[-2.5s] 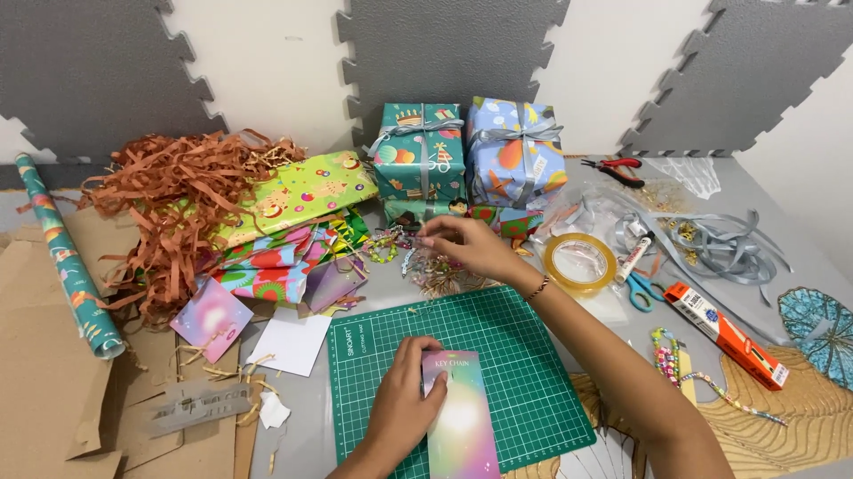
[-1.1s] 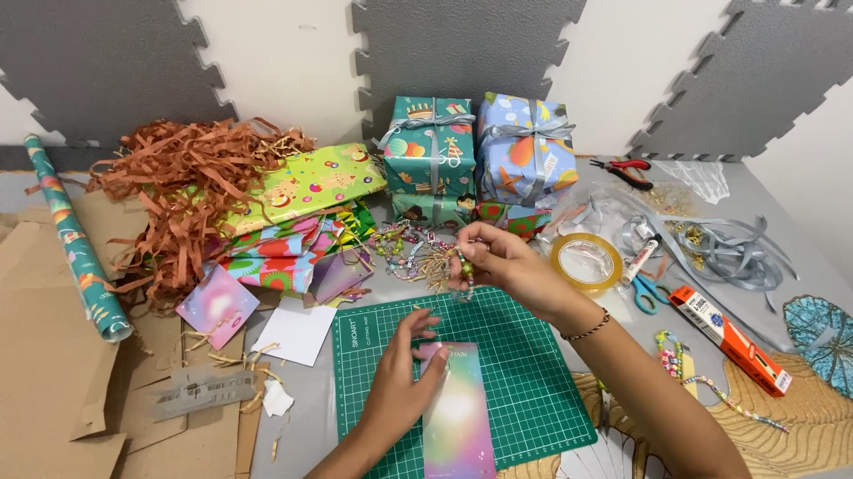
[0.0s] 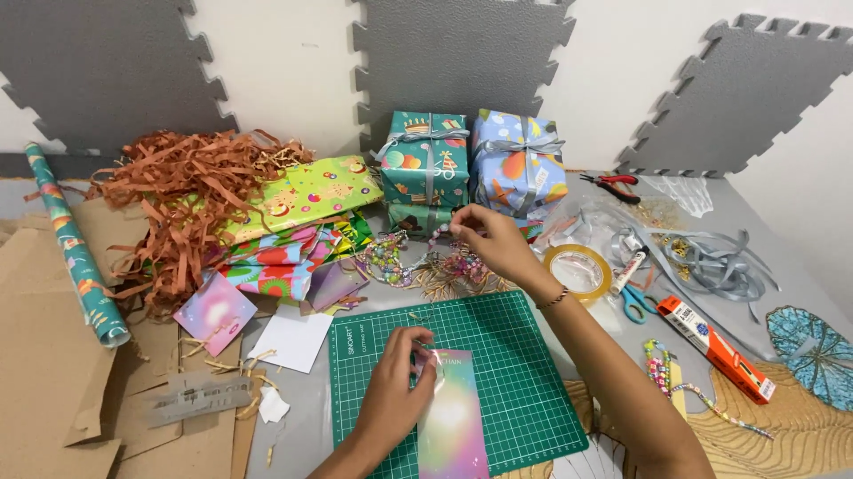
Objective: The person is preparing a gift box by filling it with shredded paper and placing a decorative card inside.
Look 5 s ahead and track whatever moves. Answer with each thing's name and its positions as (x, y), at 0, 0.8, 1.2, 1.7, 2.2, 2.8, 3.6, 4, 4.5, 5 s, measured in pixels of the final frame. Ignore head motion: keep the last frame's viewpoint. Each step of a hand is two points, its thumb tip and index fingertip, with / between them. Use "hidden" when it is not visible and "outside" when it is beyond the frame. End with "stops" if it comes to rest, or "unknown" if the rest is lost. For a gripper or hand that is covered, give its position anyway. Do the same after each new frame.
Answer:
pink beaded keychain: (441, 236) (451, 327) (503, 349) (482, 372) (502, 369) (495, 398) stops
left hand: (432, 358)/(434, 340) (448, 357)/(444, 328) (460, 366)/(473, 369) (463, 374)/(479, 382) (470, 378)/(477, 381) (472, 393)/(469, 409) (477, 396)/(472, 419) (485, 404)/(483, 430) stops
right hand: (452, 226)/(452, 231) (476, 292)/(468, 299) (538, 314)/(525, 314) (497, 396)/(488, 387) (520, 377)/(517, 380) (493, 404)/(484, 395) (488, 414)/(501, 413) (493, 414)/(510, 409) (492, 414)/(508, 413) (488, 412)/(506, 417)

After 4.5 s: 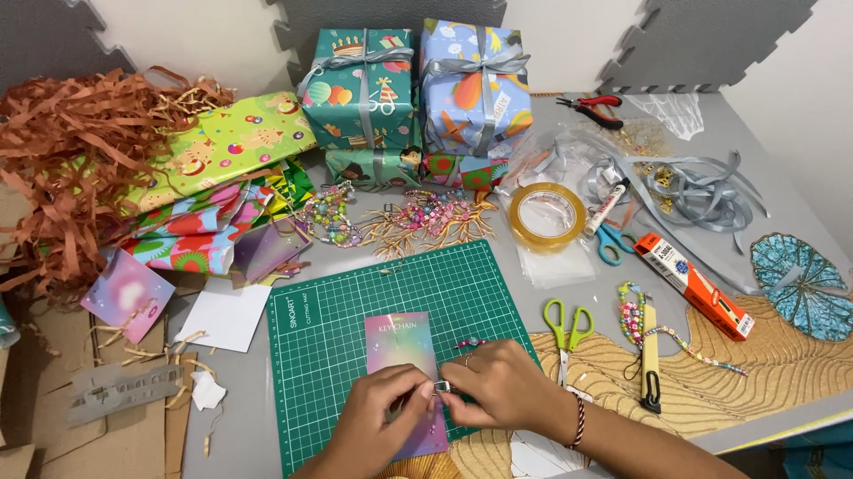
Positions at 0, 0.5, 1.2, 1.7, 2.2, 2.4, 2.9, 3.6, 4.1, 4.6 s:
pastel gradient keychain card: (405, 383) (405, 383) (405, 383) (405, 383) (405, 383) (405, 383) (405, 383) (405, 383) (428, 400) (435, 403)
pink beaded keychain: (453, 367) (452, 367) (450, 360) (434, 382) (461, 377) (437, 383) (438, 390) (440, 384) (425, 380) (434, 372)
left hand: (433, 385)/(432, 408) (433, 386)/(431, 407) (431, 375)/(435, 383) (420, 374)/(406, 404) (421, 377)/(422, 404) (422, 381)/(425, 411) (427, 387)/(427, 412) (390, 340)/(393, 346) (401, 336)/(394, 344) (409, 345)/(419, 350)
right hand: (442, 391)/(462, 386) (439, 388)/(460, 390) (435, 383)/(451, 394) (441, 390)/(434, 390) (434, 396)/(433, 369) (442, 392)/(438, 373) (446, 390)/(439, 370) (451, 386)/(442, 364) (427, 383)/(422, 372) (434, 374)/(425, 367)

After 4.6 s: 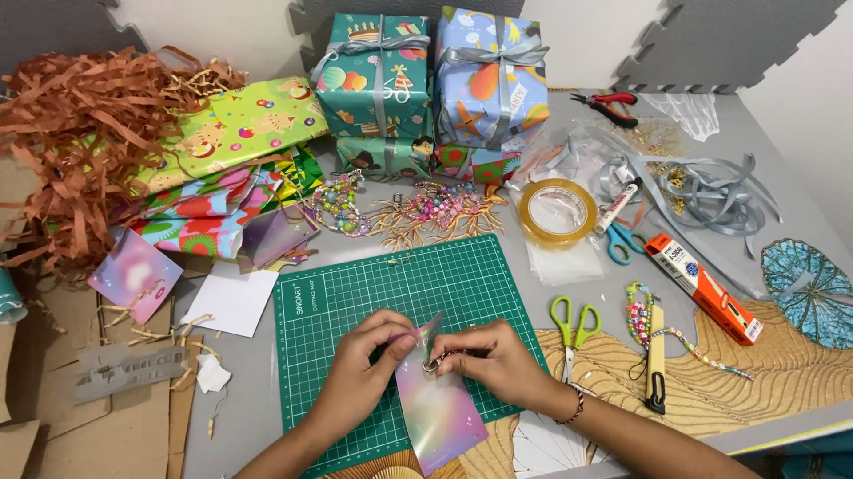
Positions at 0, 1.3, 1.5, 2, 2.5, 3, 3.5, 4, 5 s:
pastel gradient keychain card: (437, 395) (442, 393) (442, 394) (443, 388) (448, 380) (442, 362) (394, 393) (371, 405) outside
pink beaded keychain: (437, 365) (456, 382) (456, 383) (457, 376) (454, 372) (455, 362) (413, 382) (392, 362) (402, 385)
left hand: (414, 337)/(423, 342) (438, 378)/(411, 344) (440, 383)/(415, 354) (433, 378)/(445, 369) (429, 387)/(405, 402) (418, 369)/(397, 397) (380, 325)/(378, 324) (397, 324)/(389, 336) (397, 370)/(385, 306)
right hand: (437, 366)/(429, 359) (456, 383)/(450, 376) (456, 384)/(451, 377) (458, 376)/(452, 371) (465, 380)/(459, 364) (433, 387)/(451, 376) (422, 390)/(450, 386) (406, 282)/(438, 297) (405, 351)/(410, 269)

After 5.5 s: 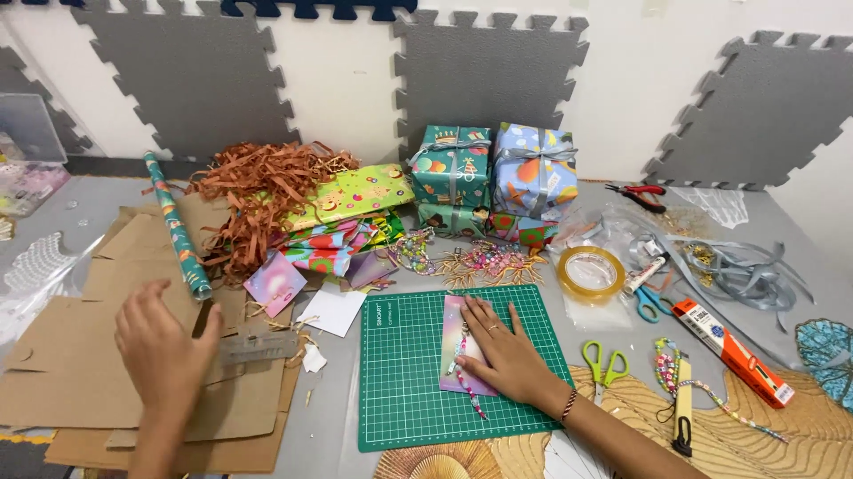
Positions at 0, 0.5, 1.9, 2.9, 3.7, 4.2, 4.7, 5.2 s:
foldable brown cardboard box: (120, 326) (102, 254) (429, 355) (432, 353) (429, 351) (431, 341) (418, 338) (422, 335)
teal wrapping paper roll: (176, 226) (146, 203) hidden (127, 171) hidden hidden hidden hidden
left hand: (215, 308)/(164, 287) (70, 271)/(69, 243) (459, 338)/(472, 316) (498, 357)/(472, 367) (449, 341)/(431, 353) (490, 416)/(480, 390) (453, 423)/(436, 423) (413, 414)/(389, 425)
right hand: (455, 359)/(460, 305) (456, 357)/(457, 306) (490, 335)/(485, 335) (508, 313)/(496, 320) (541, 427)/(508, 422) (489, 411)/(490, 386) (489, 377)/(483, 374) (488, 363)/(479, 361)

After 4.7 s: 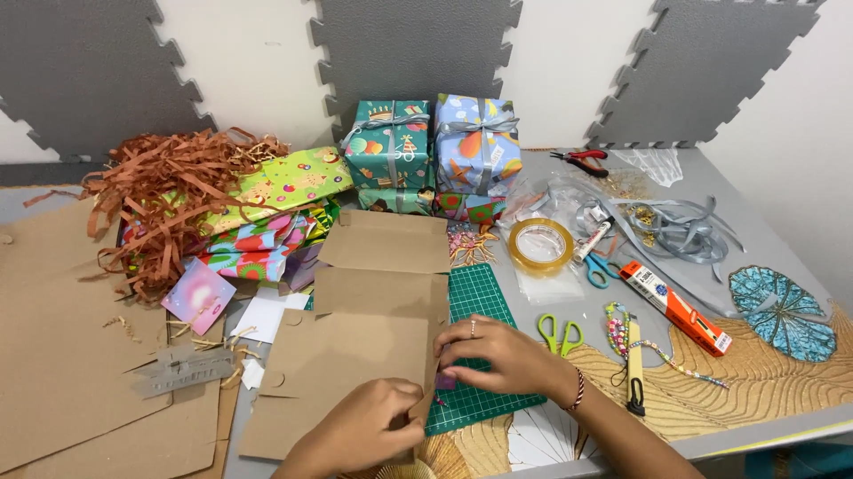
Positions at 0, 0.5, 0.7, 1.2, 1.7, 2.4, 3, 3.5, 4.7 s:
foldable brown cardboard box: (367, 343) (369, 339) (377, 327) (385, 315) (383, 313) (383, 315) (382, 312) (379, 311) (376, 331)
left hand: (415, 425)/(396, 428) (370, 423)/(344, 441) (391, 371)/(374, 399) (430, 337)/(415, 364) (433, 348)/(422, 366) (427, 355)/(419, 381) (425, 353)/(417, 371) (428, 355)/(427, 365) (446, 374)/(426, 379)
right hand: (448, 373)/(441, 370) (446, 357)/(435, 357) (438, 384)/(439, 381) (443, 378)/(437, 369) (437, 382)/(434, 375) (434, 389)/(432, 379) (441, 386)/(434, 375) (435, 380)/(432, 372) (449, 322)/(441, 317)

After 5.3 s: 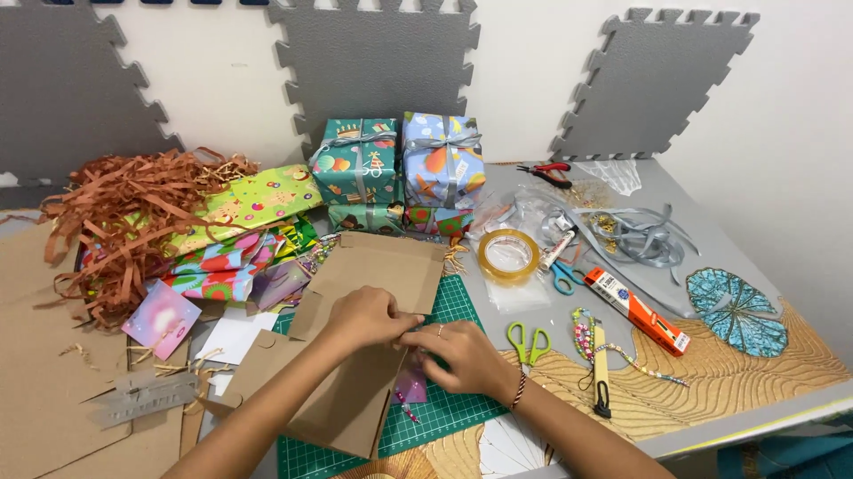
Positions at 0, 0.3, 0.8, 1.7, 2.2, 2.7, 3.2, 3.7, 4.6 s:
foldable brown cardboard box: (344, 353) (343, 355) (327, 360) (337, 356) (349, 343) (338, 352) (331, 378) stops
left hand: (422, 316)/(387, 339) (390, 318)/(395, 328) (377, 360)/(381, 361) (388, 378)/(396, 364) (353, 343)/(358, 317) (305, 313)/(300, 315) (291, 427)/(264, 444) outside/(406, 431) (399, 384)/(387, 343)
right hand: (423, 356)/(400, 346) (399, 378)/(397, 368) (404, 381)/(395, 368) (404, 385)/(397, 377) (413, 374)/(391, 360) (350, 446)/(331, 435) (426, 298)/(422, 304) (425, 358)/(411, 363) (416, 376)/(401, 373)

